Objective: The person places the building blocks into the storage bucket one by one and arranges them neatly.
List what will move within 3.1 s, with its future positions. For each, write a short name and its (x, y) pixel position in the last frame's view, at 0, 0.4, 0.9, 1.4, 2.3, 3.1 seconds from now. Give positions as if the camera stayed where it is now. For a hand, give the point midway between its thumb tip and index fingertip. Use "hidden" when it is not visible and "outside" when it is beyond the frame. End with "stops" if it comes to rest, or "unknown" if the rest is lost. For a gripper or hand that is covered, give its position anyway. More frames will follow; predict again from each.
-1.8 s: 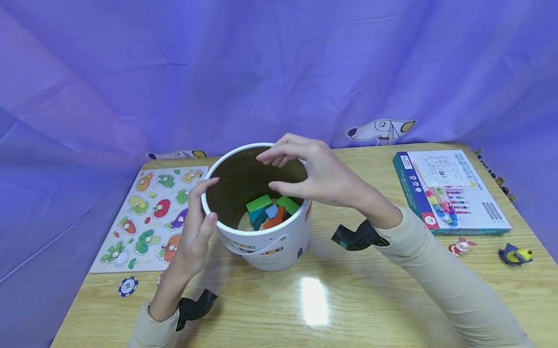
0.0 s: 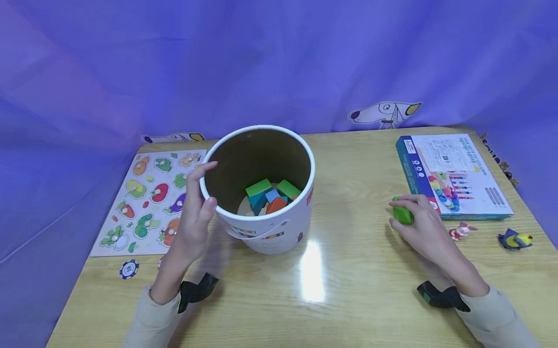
green rectangular block: (402, 213) (377, 213) (374, 212) (373, 213) (343, 155) (268, 157)
right hand: (388, 213) (373, 213) (372, 212) (369, 211) (339, 160) (264, 159)

